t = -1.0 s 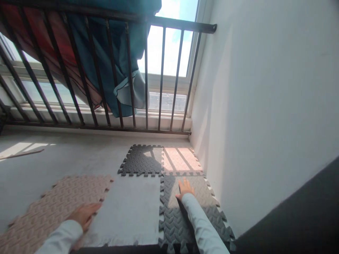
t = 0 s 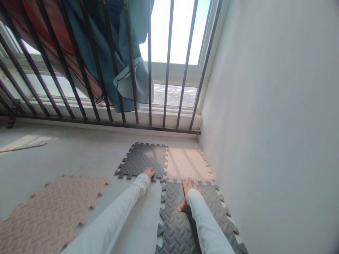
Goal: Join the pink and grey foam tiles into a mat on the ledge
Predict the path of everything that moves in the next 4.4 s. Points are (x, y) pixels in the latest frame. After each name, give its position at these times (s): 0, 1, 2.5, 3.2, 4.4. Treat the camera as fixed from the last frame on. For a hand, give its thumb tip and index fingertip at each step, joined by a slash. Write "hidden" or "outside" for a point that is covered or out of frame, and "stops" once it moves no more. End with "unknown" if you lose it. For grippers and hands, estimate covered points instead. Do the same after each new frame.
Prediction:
grey foam tile: (144, 161) (110, 139) (20, 233) outside (13, 237)
left hand: (150, 178)/(155, 172) (107, 150)/(118, 143) outside/(59, 244) outside (75, 230)/(80, 237)
right hand: (180, 214)/(183, 178) (181, 214)/(183, 179) outside/(176, 251) outside outside

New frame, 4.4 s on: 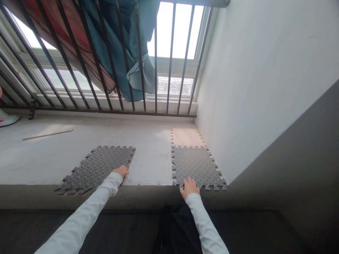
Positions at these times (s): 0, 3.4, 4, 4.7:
pink foam tile: (188, 137) hidden (99, 167) (99, 169)

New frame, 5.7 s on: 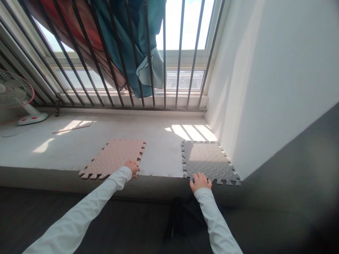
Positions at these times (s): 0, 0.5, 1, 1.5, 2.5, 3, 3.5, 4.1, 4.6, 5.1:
grey foam tile: (208, 162) (208, 162) (208, 161) (203, 158) (161, 149) (138, 153) (116, 157) stops
left hand: (136, 175)/(139, 173) (136, 166)/(140, 166) (171, 177)/(176, 170) (184, 175)/(188, 170) (149, 158)/(156, 150) unknown
right hand: (192, 182)/(193, 175) (192, 182)/(192, 175) (197, 182)/(198, 177) (198, 181)/(203, 172) (221, 184)/(217, 182) unknown

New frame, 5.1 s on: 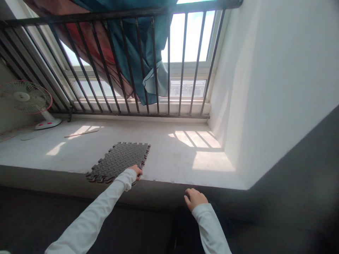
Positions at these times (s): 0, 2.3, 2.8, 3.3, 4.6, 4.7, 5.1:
right hand: (186, 196)/(186, 194) (184, 195)/(183, 195) (182, 193)/(180, 192) (181, 192)/(179, 191) (181, 190)/(180, 189) (182, 190)/(180, 188) (178, 189)/(177, 188)

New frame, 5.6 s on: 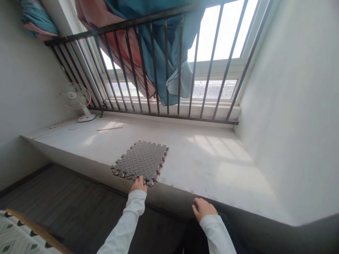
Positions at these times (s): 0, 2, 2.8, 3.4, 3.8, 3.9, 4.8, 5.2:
pink foam tile: hidden (147, 159) (147, 159) (147, 159) (147, 159) (147, 159) (141, 162) (160, 165)
grey foam tile: (143, 162) (223, 181) (239, 184) (239, 184) (240, 182) (239, 182) (242, 184) (242, 184)
left hand: (143, 184)/(142, 178) (203, 200)/(204, 185) (205, 197)/(211, 192) (208, 195)/(211, 191) (209, 195)/(212, 191) (209, 195)/(212, 191) (152, 179)/(155, 176) (180, 177)/(181, 172)
right hand: (194, 205)/(193, 204) (244, 213)/(247, 198) (227, 207)/(230, 198) (224, 204)/(232, 199) (222, 201)/(231, 198) (222, 200)/(231, 199) (222, 206)/(227, 196) (220, 209)/(227, 196)

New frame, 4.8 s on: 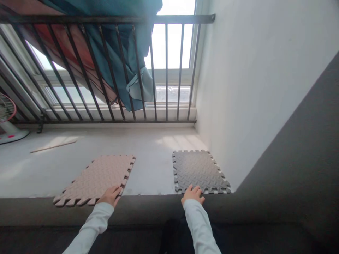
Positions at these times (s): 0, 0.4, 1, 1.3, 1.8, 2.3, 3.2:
pink foam tile: (100, 179) (123, 175) (152, 172) (149, 171) (149, 172) (149, 172) (146, 175)
left hand: (115, 195)/(120, 190) (147, 182)/(148, 177) (177, 187)/(178, 183) (175, 186)/(175, 182) (175, 184)/(177, 183) (175, 182)/(177, 174) (176, 160)/(174, 154)

